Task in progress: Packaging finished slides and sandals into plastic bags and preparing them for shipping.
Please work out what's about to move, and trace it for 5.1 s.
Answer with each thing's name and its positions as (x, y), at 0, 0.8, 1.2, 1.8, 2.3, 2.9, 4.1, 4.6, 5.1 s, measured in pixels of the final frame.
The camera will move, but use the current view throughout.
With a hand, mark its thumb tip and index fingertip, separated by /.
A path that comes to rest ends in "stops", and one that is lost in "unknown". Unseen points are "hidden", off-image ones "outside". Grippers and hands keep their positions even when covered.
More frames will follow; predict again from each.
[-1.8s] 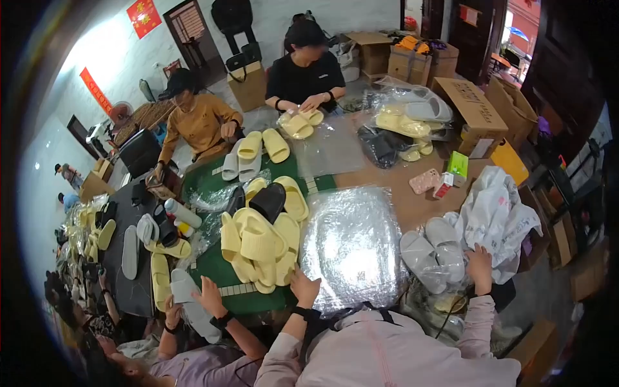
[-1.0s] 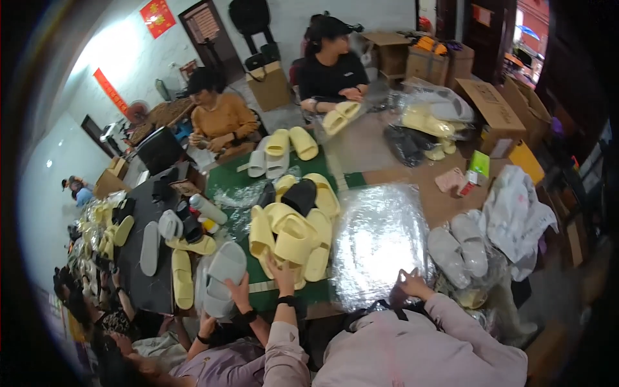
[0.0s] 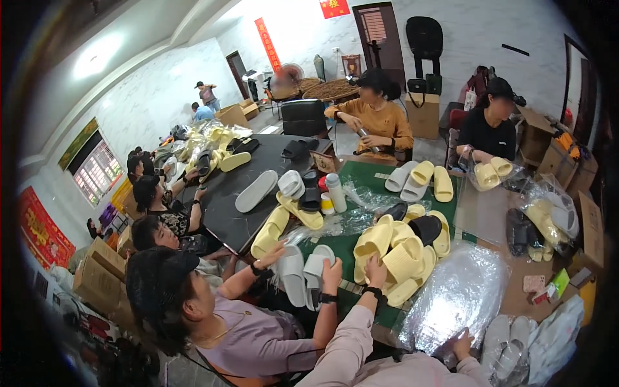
first pair of yellow slides: (387, 252) (460, 302) (444, 316) (443, 317) (444, 315) (448, 312) (466, 349) (469, 361) (445, 360)
first clear plastic bag: hidden hidden hidden hidden hidden (462, 279) (461, 297) (467, 296) (470, 293)
left hand: (383, 262)/(377, 253) (449, 302)/(451, 292) (442, 322)/(440, 314) (430, 341)/(431, 333) (426, 341)/(429, 332) (419, 339)/(425, 324) (411, 344)/(423, 334) (432, 329)/(426, 326) (439, 321)/(440, 319)
right hand: (452, 343)/(469, 329) (452, 343)/(464, 329) (460, 344)/(469, 333) (460, 333)/(469, 327) (463, 324)/(468, 323) (437, 323)/(442, 314) (475, 353)/(469, 350) (478, 366)/(473, 363) (456, 364)/(449, 361)

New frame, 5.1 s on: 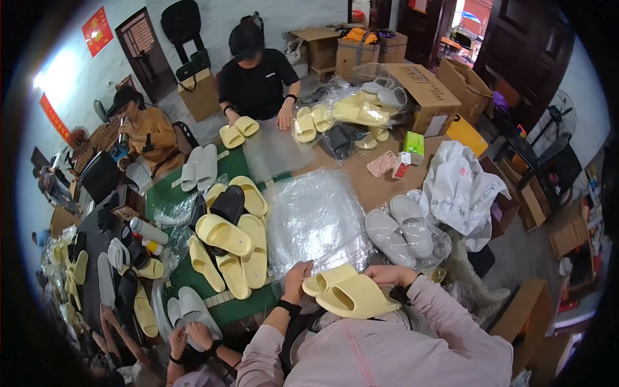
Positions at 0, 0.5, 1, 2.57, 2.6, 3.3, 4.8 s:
first pair of yellow slides: (350, 292) (367, 266) (364, 252) (371, 238) (371, 239) (357, 255) (396, 230)
first clear plastic bag: (315, 224) (315, 228) (317, 225) (325, 223) (324, 223) (340, 244) (396, 234)
left hand: (312, 267)/(311, 264) (321, 262)/(319, 255) (314, 263)/(314, 256) (332, 258)/(332, 248) (332, 259)/(332, 248) (357, 284)/(360, 274) (410, 263)/(412, 257)
right hand: (363, 289)/(355, 290) (368, 268)/(367, 267) (361, 266)/(362, 263) (367, 256)/(367, 252) (367, 256)/(367, 251) (352, 280)/(354, 271) (412, 250)/(398, 248)

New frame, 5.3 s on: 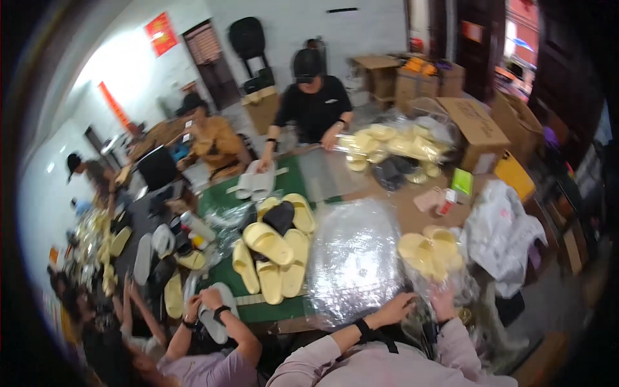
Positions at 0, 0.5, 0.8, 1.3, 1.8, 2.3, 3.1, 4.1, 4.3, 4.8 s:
second pair of yellow slides: (257, 253) (257, 253) (257, 253) (257, 253) (262, 250) (246, 246) (290, 272) (346, 269) (351, 273) (352, 273)
left hand: (413, 305)/(416, 297) (381, 311)/(380, 308) (364, 301)/(365, 297) (302, 289)/(300, 283) (255, 259)/(245, 254) (249, 248)/(245, 241) (334, 286)/(313, 263) (361, 279)/(350, 267) (361, 293)/(347, 274) (338, 321)/(332, 319)
right hand: (441, 282)/(439, 275) (444, 280)/(438, 277) (442, 291)/(430, 293) (398, 295)/(396, 298) (392, 310)/(388, 312) (390, 297)/(387, 299) (348, 279)/(344, 269) (379, 269)/(377, 266) (378, 267)/(377, 263) (376, 269)/(380, 255)

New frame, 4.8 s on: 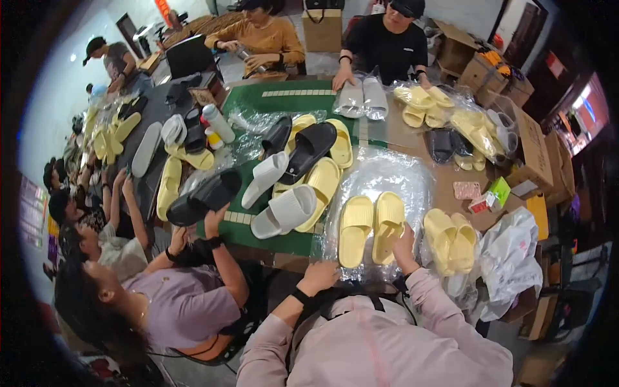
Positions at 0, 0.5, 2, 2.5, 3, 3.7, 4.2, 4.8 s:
second pair of yellow slides: (371, 229) (369, 229) (392, 261) (391, 259) (376, 264) (387, 248) (384, 237) (376, 213)
second clear plastic bag: (382, 208) (382, 208) (383, 222) (379, 216) (381, 208) (383, 205) (379, 220) (373, 226)
left hand: (340, 275)/(333, 270) (342, 269)/(343, 254) (349, 245)/(352, 239) (347, 251)/(350, 242) (358, 237)/(359, 222) (364, 242)/(375, 226) (369, 257)/(384, 241) (374, 269)/(386, 260)
right hand: (395, 235)/(404, 222) (359, 239)/(362, 230) (407, 273)/(398, 262) (404, 268)/(397, 258) (396, 277)/(387, 268) (397, 259)/(394, 250) (384, 252)/(387, 241) (369, 234)/(377, 226)

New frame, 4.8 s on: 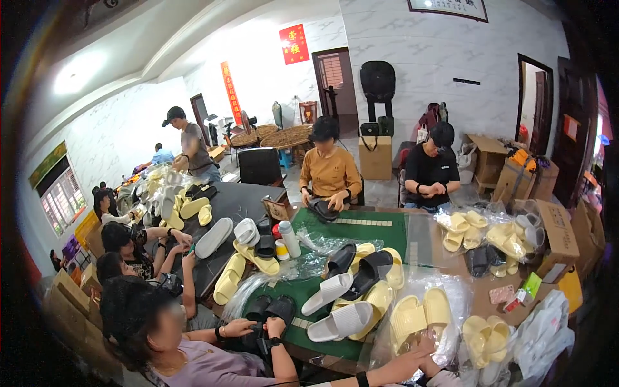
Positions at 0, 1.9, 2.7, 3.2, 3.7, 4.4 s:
second pair of yellow slides: (422, 321) (400, 321) (407, 326) (435, 337) (422, 336) (434, 334)
bagged pair of grey slides: hidden (509, 360) (509, 360) (498, 363) (498, 366) (540, 331)
second clear plastic bag: (424, 321) (399, 327) (407, 331) (432, 343) (419, 339) (431, 337)
left hand: (417, 365)/(428, 356) (377, 345)/(378, 345) (395, 349)/(403, 347) (421, 355)/(423, 357) (390, 363)/(389, 365) (416, 360)/(419, 359)
right hand: (414, 339)/(421, 333) (443, 347)/(443, 341) (489, 365)/(512, 358) (482, 375)/(493, 372) (483, 377)/(489, 372) (492, 366)/(495, 362)

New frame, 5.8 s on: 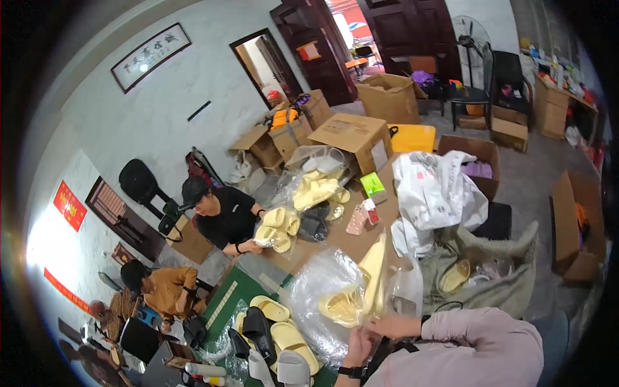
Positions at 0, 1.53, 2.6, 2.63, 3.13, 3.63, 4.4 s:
first pair of yellow slides: (373, 271) (540, 225) (487, 268) (490, 269) (502, 298) (495, 287) (511, 274)
second pair of yellow slides: (340, 308) hidden hidden hidden (472, 282) (466, 279) (467, 263)
bagged pair of grey slides: (404, 288) (534, 283) (535, 315) (532, 315) hidden hidden hidden
first clear plastic bag: (376, 273) (546, 225) (491, 270) (493, 271) (501, 299) (494, 289) (511, 276)
second clear plastic bag: (342, 310) hidden hidden hidden (472, 288) (466, 284) (469, 272)
left hand: (361, 326)/(374, 322) (442, 317)/(442, 294) (469, 345)/(463, 343) (469, 346)/(462, 344) (466, 350)/(465, 347) (476, 344)/(474, 342) (459, 337)/(448, 326)
right hand: (379, 331)/(370, 324) (565, 267)/(569, 256) (500, 284)/(507, 271) (503, 287)/(510, 274) (479, 323)/(477, 322) (471, 326)/(471, 325) (480, 280)/(476, 259)

